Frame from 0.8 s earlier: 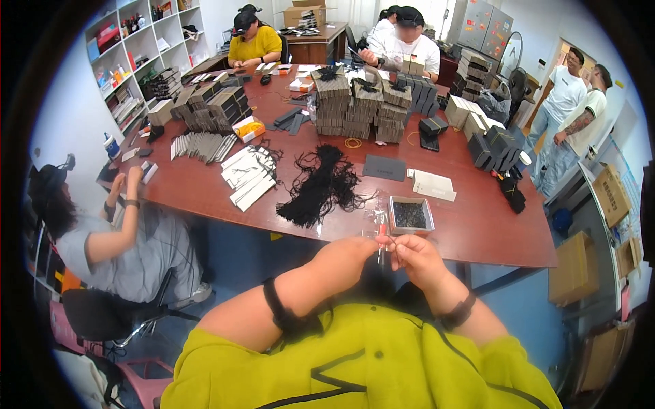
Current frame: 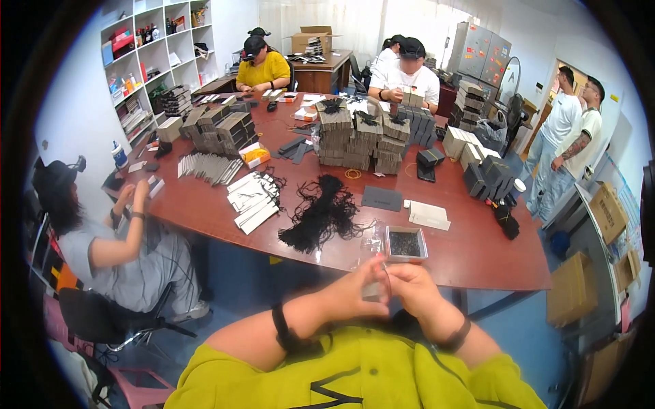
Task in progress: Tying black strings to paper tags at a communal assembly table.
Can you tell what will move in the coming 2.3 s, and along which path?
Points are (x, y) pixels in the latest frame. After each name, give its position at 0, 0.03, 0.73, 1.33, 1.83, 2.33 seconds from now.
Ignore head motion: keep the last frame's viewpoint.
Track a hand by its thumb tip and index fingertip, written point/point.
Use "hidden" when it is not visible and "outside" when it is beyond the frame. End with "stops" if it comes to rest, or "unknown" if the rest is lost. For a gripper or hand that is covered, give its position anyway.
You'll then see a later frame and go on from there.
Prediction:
left hand: (386, 302)/(389, 269) (385, 302)/(387, 272) (377, 292)/(374, 269) (377, 309)/(364, 305) (374, 303)/(377, 301) (371, 289)/(380, 306)
right hand: (387, 278)/(377, 276) (389, 276)/(379, 274) (419, 268)/(414, 266) (401, 277)/(394, 276) (409, 270)/(401, 268) (419, 262)/(412, 259)

